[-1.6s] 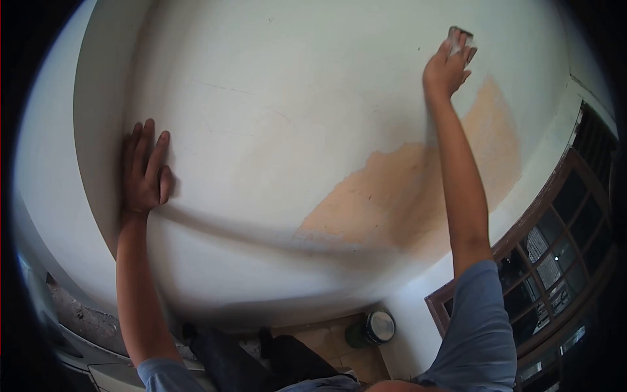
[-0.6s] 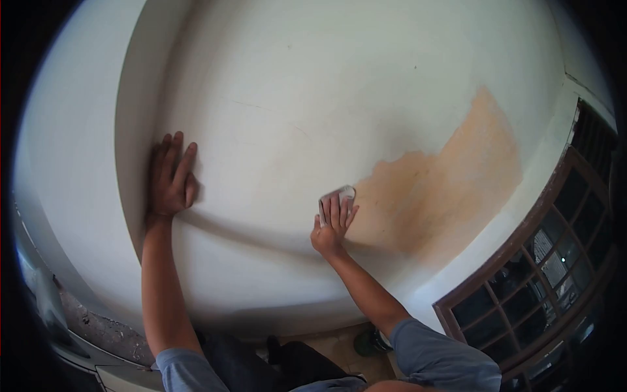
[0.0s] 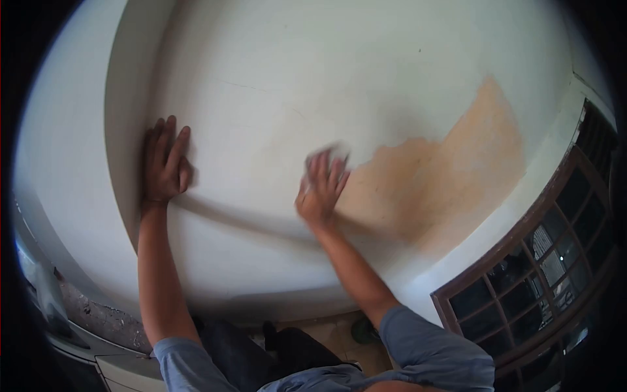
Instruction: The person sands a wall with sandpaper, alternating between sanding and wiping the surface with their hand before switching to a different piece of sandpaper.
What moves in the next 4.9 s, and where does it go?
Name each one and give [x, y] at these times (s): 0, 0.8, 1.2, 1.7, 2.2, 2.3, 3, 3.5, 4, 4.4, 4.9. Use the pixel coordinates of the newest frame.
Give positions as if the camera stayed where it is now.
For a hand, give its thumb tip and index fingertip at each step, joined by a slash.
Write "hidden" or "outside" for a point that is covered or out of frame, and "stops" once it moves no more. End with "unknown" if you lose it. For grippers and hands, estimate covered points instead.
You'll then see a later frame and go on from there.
worn dusty sandpaper piece: [328, 163] [285, 167] [392, 1] [294, 199] [305, 227] [308, 229] [387, 319] [365, 327] outside outside hidden
red sandpaper with blue printed back: hidden hidden hidden [421, 314] [406, 334] [399, 337] [326, 296] [318, 299] [356, 251] [333, 278] [377, 295]
left hand: [175, 157]/[185, 128] [173, 159]/[182, 129] [174, 159]/[183, 130] [178, 158]/[185, 130] [404, 343]/[417, 318] [394, 344]/[398, 330] [319, 289]/[321, 293] [288, 316]/[292, 305] outside [234, 361]/[220, 332] [277, 162]/[290, 133]
right hand: [313, 166]/[324, 146] [279, 181]/[281, 157] [358, 16]/outside [265, 219]/[261, 198] [411, 343]/[408, 337] [410, 344]/[407, 337] [346, 287]/[325, 289] [325, 294]/[311, 295] [364, 251]/[351, 249] [346, 270]/[335, 268] [390, 289]/[378, 286]

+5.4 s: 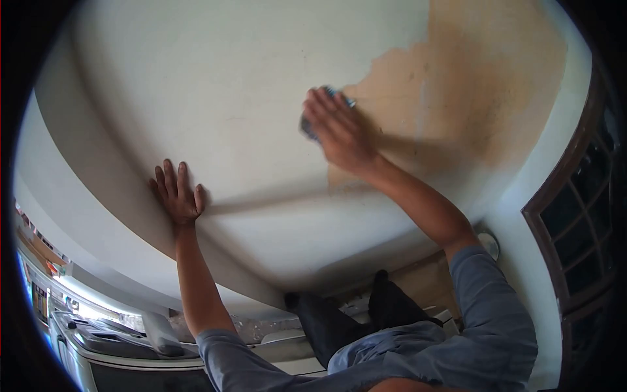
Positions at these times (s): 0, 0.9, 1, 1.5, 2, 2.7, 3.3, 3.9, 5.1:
red sandpaper with blue printed back: [323, 113] [351, 39] [290, 166] [304, 114] [312, 136] [336, 143] [416, 101] [402, 4] [339, 96]
left hand: [197, 184]/[179, 162] [194, 185]/[180, 163] [193, 184]/[180, 163] [192, 185]/[180, 164] [193, 185]/[181, 164] [200, 183]/[180, 164] [231, 180]/[221, 156] [211, 197]/[199, 176] [206, 195]/[196, 175]
right hand: [323, 131]/[311, 114] [330, 72]/[324, 48] [302, 154]/[288, 143] [313, 132]/[301, 121] [323, 150]/[311, 139] [354, 142]/[339, 135] [412, 111]/[406, 94] [370, 21]/[371, 5] [352, 94]/[338, 80]

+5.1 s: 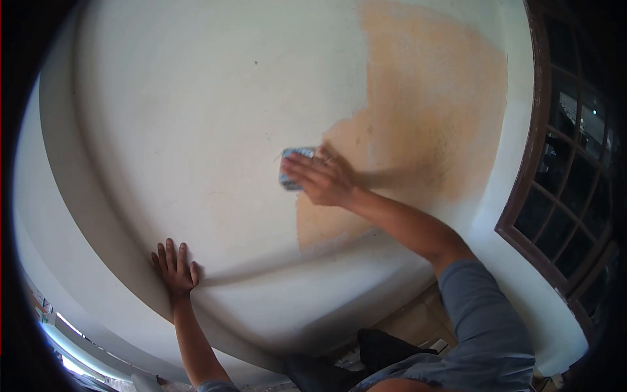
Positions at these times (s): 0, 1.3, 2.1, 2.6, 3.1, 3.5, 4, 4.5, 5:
red sandpaper with blue printed back: [297, 168] [361, 2] [241, 119] [246, 64] [200, 82] [142, 94] [170, 36] [203, 9] outside
left hand: [189, 261]/[180, 243] [189, 263]/[181, 244] [188, 262]/[167, 246] [187, 263]/[167, 246] [188, 266]/[168, 250] [190, 266]/[171, 249] stops
right hand: [307, 164]/[294, 154] [345, 14]/[350, 4] [258, 121]/[242, 111] [254, 78]/[243, 62] [217, 88]/[204, 76] [152, 101]/[147, 81] [170, 54]/[170, 33] [189, 36]/[191, 18] outside

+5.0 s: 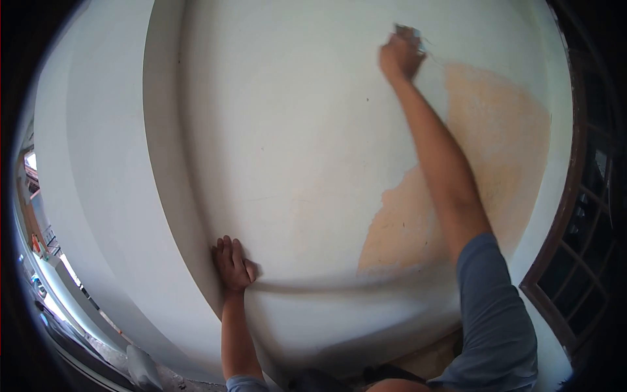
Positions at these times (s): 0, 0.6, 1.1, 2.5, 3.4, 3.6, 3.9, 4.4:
red sandpaper with blue printed back: [409, 38] [391, 29] [429, 48] [237, 42] [428, 25] [253, 45] [351, 26] [237, 104]
right hand: [383, 35]/[387, 24] [363, 30]/[367, 19] [406, 46]/[407, 36] [242, 59]/[237, 42] [412, 26]/[416, 18] [256, 61]/[259, 44] [347, 40]/[341, 25] [248, 118]/[239, 101]

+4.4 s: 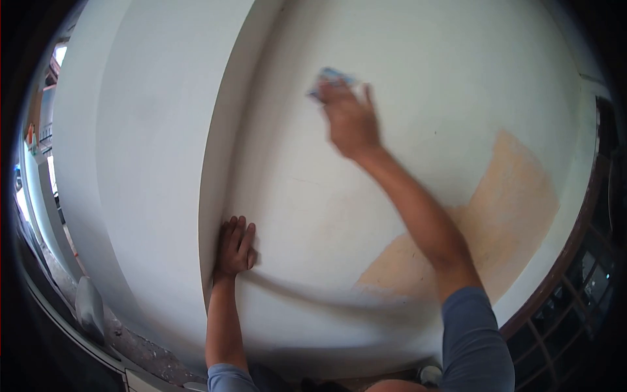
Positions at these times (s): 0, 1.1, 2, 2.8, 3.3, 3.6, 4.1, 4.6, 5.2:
red sandpaper with blue printed back: [331, 84] [325, 16] [258, 193] [345, 66] [376, 94] [287, 270] [297, 282] [334, 241] [329, 292]
left hand: [245, 246]/[250, 225] [246, 247]/[251, 226] [240, 257]/[245, 241] [197, 241]/[193, 220] [198, 240]/[193, 222] [200, 238]/[193, 221] stops
right hand: [336, 103]/[333, 82] [322, 24]/[323, 5] [273, 208]/[251, 194] [331, 92]/[331, 69] [358, 130]/[353, 109] [303, 269]/[285, 265] [314, 276]/[297, 269] [348, 251]/[336, 240] [344, 282]/[330, 277]

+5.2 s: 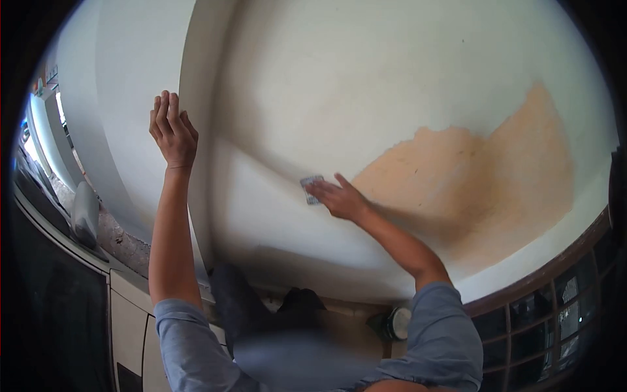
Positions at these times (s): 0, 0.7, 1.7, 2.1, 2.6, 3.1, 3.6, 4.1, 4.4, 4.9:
red sandpaper with blue printed back: [312, 189] [388, 116] [310, 122] [272, 151] [258, 77] outside outside outside [226, 71] outside
left hand: [181, 107]/[174, 91] [179, 109]/[171, 93] [179, 110]/[173, 95] [180, 111]/[174, 97] [182, 112]/[177, 98] [179, 114]/[176, 101] stops
right hand: [330, 182]/[316, 173] [394, 132]/[387, 116] [334, 123]/[314, 107] [298, 140]/[278, 131] [281, 90]/[264, 78] [277, 20]/[267, 3] outside outside [249, 69]/[227, 61] outside

